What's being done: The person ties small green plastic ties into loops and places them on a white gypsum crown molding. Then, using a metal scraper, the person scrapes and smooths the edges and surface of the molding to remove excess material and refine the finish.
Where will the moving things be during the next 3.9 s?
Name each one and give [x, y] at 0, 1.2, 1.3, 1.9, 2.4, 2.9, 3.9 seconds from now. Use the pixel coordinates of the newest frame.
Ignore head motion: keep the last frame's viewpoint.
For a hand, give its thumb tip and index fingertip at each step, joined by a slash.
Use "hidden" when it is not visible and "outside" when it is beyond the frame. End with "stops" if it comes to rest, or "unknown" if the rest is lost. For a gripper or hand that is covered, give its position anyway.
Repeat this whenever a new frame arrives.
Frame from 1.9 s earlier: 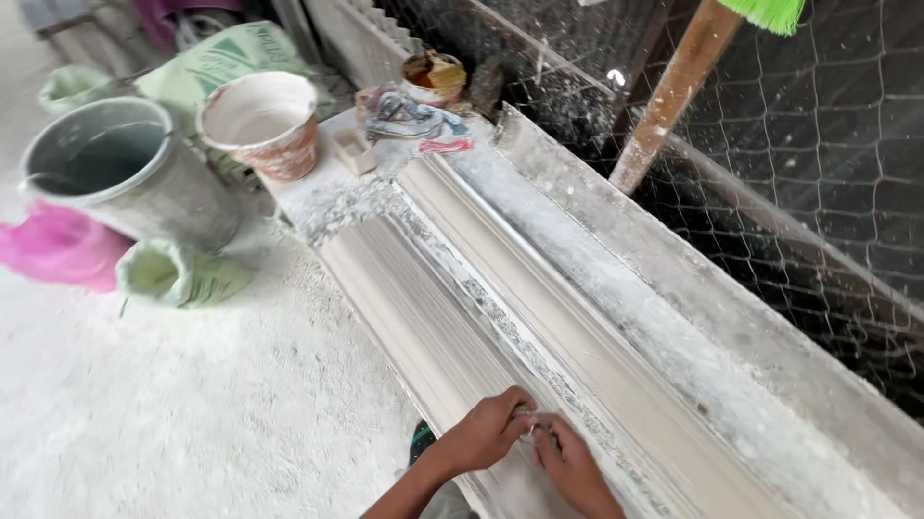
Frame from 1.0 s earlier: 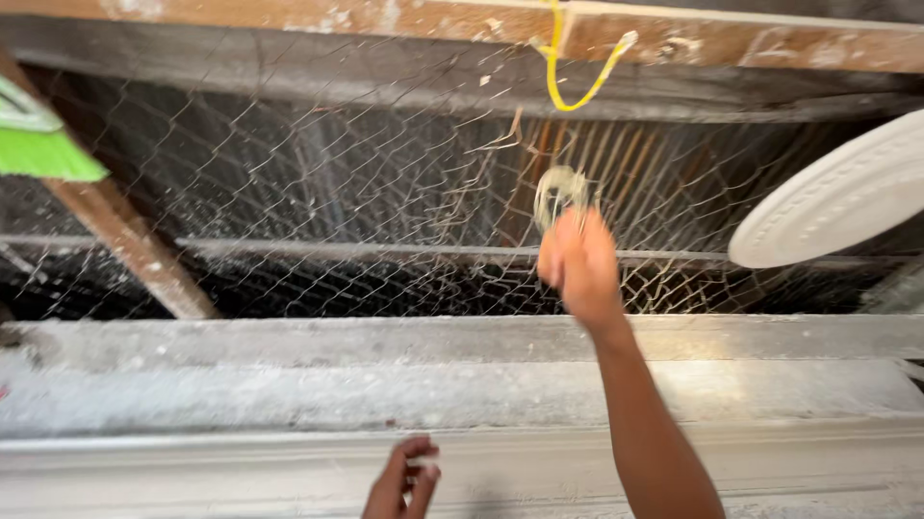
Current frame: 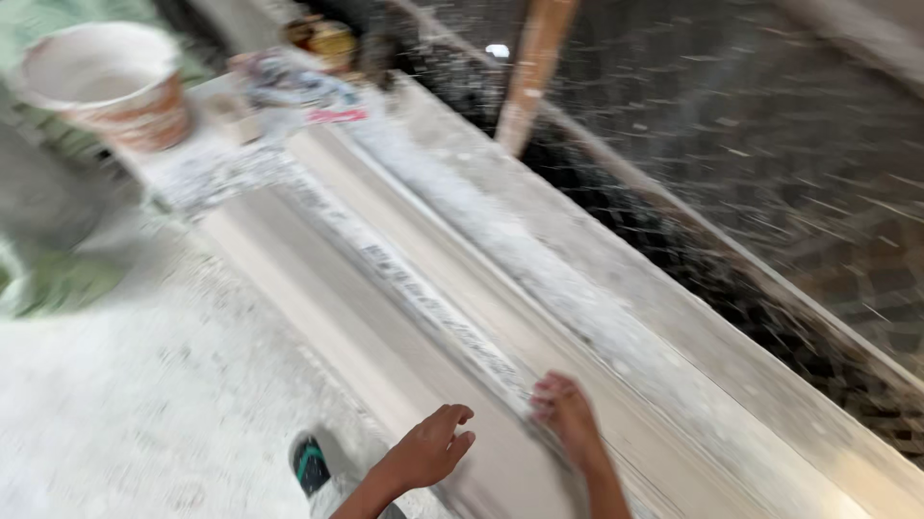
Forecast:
plaster-coated white and orange bucket: [110, 84] [101, 83] [88, 76] [169, 23] [282, 114] [263, 87] [263, 87]
small white rectangular container: [231, 118] [291, 149] [306, 127] [170, 53] [285, 133] [269, 105] [269, 105]
metal scraper with purple and yellow handle: hidden [273, 94] [273, 94] [273, 94] [273, 94] [283, 105] [183, 126]
left hand: [467, 437]/[465, 419] [110, 184]/[111, 188] [95, 181]/[95, 178] [145, 80]/[146, 66] [271, 149]/[259, 149] [233, 160]/[242, 163] [202, 190]/[186, 151]
right hand: [559, 381]/[547, 375] [322, 167]/[343, 169] [333, 146]/[352, 147] [232, 84]/[247, 75] [297, 229]/[317, 224] [299, 177]/[327, 169] [319, 166]/[324, 146]

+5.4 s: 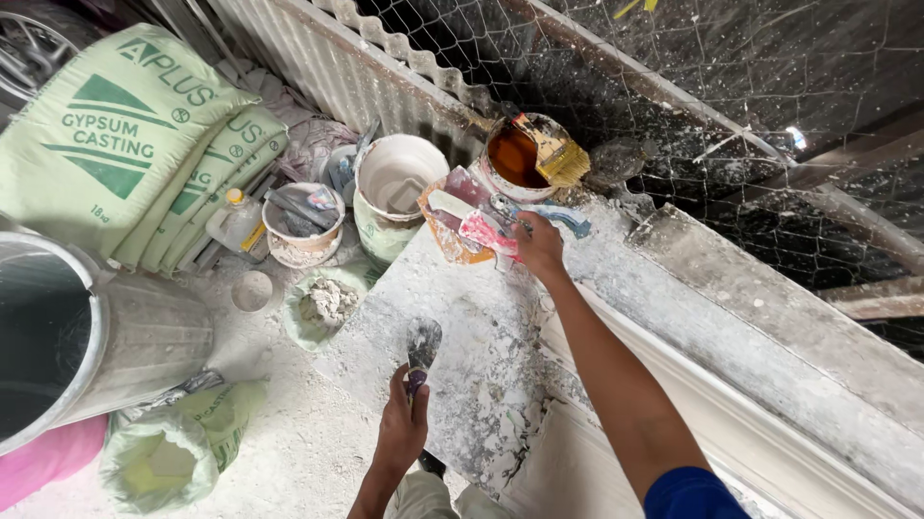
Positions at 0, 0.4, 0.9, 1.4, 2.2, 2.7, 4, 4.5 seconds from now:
metal scraper with purple and yellow handle: [420, 360] [518, 358] [567, 365] [592, 316] [608, 313] [598, 308] [613, 312] [613, 307]
black-handled wide scraper: [498, 206] [518, 218] stops
curved light blue strip: [557, 215] [557, 215] [557, 215] [557, 215] [512, 202] [519, 311] hidden hidden
flat blue scraper blade: hidden hidden hidden [559, 222] [559, 222] [559, 222] [484, 212] [471, 191]
left hand: [422, 387]/[407, 368] [496, 377]/[496, 363] [526, 379]/[520, 379] [534, 296]/[529, 298] [487, 228]/[484, 211] [506, 318]/[503, 308] [459, 213]/[476, 211] [456, 283]/[447, 256]
right hand: [513, 223]/[517, 212] [514, 367]/[499, 383] [540, 369]/[524, 374] [581, 319]/[577, 332] [587, 326]/[590, 343] [576, 311]/[584, 328] [611, 330]/[613, 345] [611, 322]/[614, 337]

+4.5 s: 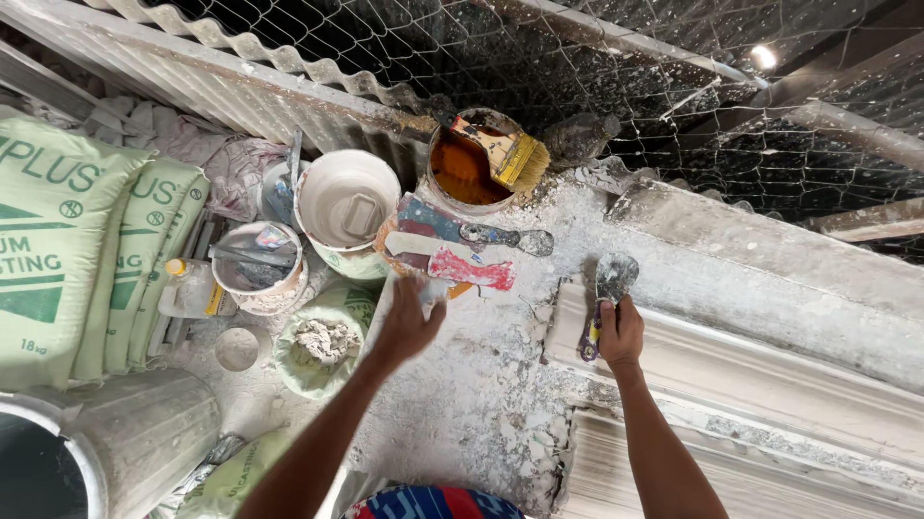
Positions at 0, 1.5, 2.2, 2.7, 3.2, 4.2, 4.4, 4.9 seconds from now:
metal scraper with purple and yellow handle: [608, 298] [472, 343] [410, 318] hidden hidden [347, 360] [388, 392] [533, 484]
curved light blue strip: hidden [420, 368] [305, 295] [295, 209] [297, 208] hidden hidden hidden
left hand: [439, 303]/[420, 278] [408, 392]/[416, 397] [315, 314]/[325, 319] [302, 224]/[297, 228] [313, 237]/[316, 243] [363, 381]/[347, 362] [396, 424]/[388, 386] outside/[520, 494]
right hand: [606, 295]/[611, 307] [452, 347]/[454, 355] [396, 316]/[399, 332] unknown

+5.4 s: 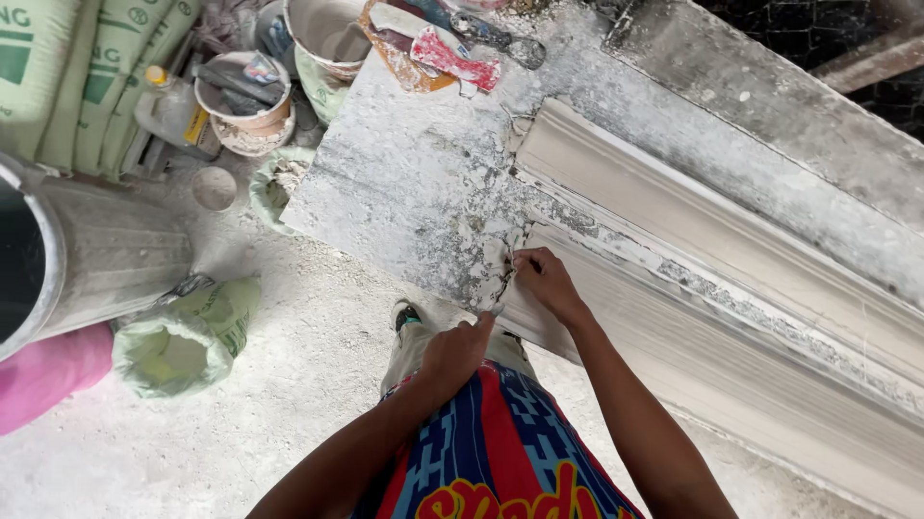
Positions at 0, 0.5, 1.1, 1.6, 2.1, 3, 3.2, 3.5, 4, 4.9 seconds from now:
metal scraper with purple and yellow handle: [494, 306] [492, 297] [505, 286] [504, 293] [505, 286] [505, 297] [505, 293] stops
left hand: [477, 338]/[479, 316] [480, 325]/[485, 300] [491, 314]/[494, 295] [487, 319]/[492, 295] [490, 313]/[494, 291] [489, 328]/[496, 291] [491, 324]/[495, 291] stops
right hand: [515, 259]/[512, 255] [507, 257]/[515, 262] [516, 254]/[514, 256] [522, 256]/[513, 263] [527, 269]/[529, 282] [506, 296]/[507, 307] [500, 291]/[509, 295] [501, 294]/[505, 293] [497, 293]/[506, 297] [497, 286]/[509, 287]

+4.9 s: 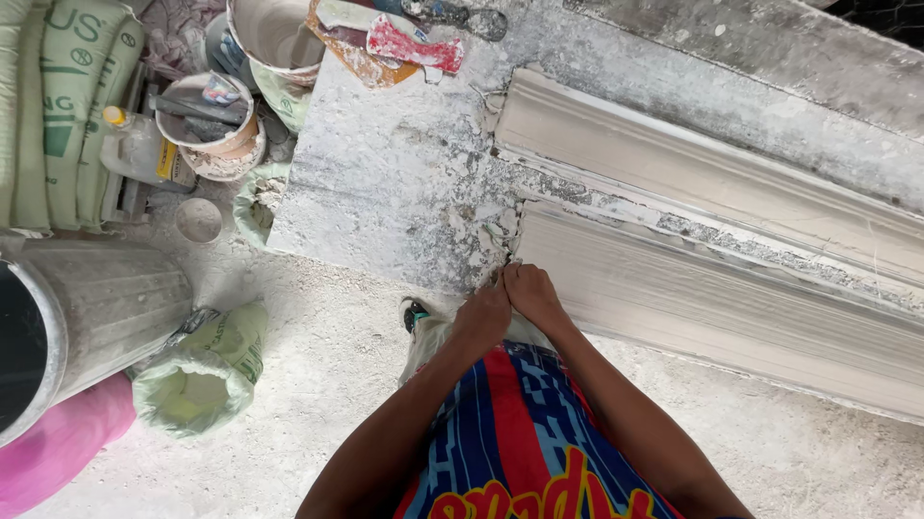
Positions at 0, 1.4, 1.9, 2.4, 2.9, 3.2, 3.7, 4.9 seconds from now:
metal scraper with purple and yellow handle: [501, 274] [499, 274] [455, 275] [496, 230] [514, 251] [515, 230] [513, 242] [500, 286]
left hand: [500, 302]/[495, 271] [485, 305]/[485, 281] [453, 297]/[449, 288] [483, 256]/[489, 234] [504, 271]/[498, 255] [510, 246]/[503, 238] [509, 257]/[500, 247] [485, 305]/[487, 284]
right hand: [497, 270]/[509, 268] [503, 239]/[510, 253] [491, 243]/[512, 254] [503, 258]/[519, 263] [512, 257]/[527, 238] [517, 253]/[525, 244] [515, 252]/[522, 246] [527, 254]/[531, 249]

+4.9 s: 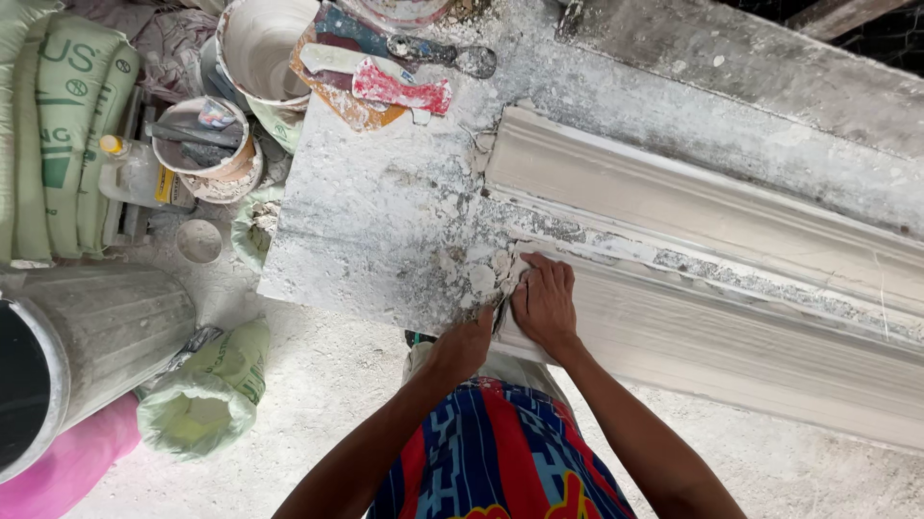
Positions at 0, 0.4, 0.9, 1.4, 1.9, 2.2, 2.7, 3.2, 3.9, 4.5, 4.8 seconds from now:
metal scraper with purple and yellow handle: [497, 313] [502, 298] [499, 308] [504, 282] [495, 297] [505, 296] [494, 302] [504, 283] [495, 291] [484, 292] [493, 298]
left hand: [481, 333]/[483, 311] [489, 319]/[490, 297] [484, 320]/[483, 305] [495, 303]/[492, 293] [488, 313]/[481, 294] [504, 322]/[494, 304] [482, 316]/[482, 295] [494, 304]/[492, 295] [483, 316]/[482, 300] [480, 306]/[471, 291] [479, 321]/[476, 295]
right hand: [522, 285]/[526, 279] [520, 282]/[526, 279] [515, 271]/[519, 268] [519, 266]/[522, 264] [517, 266]/[521, 263] [518, 276]/[525, 279] [514, 272]/[517, 271] [515, 267]/[514, 266] [513, 268]/[513, 266] [507, 285]/[520, 284] [509, 290]/[512, 285]

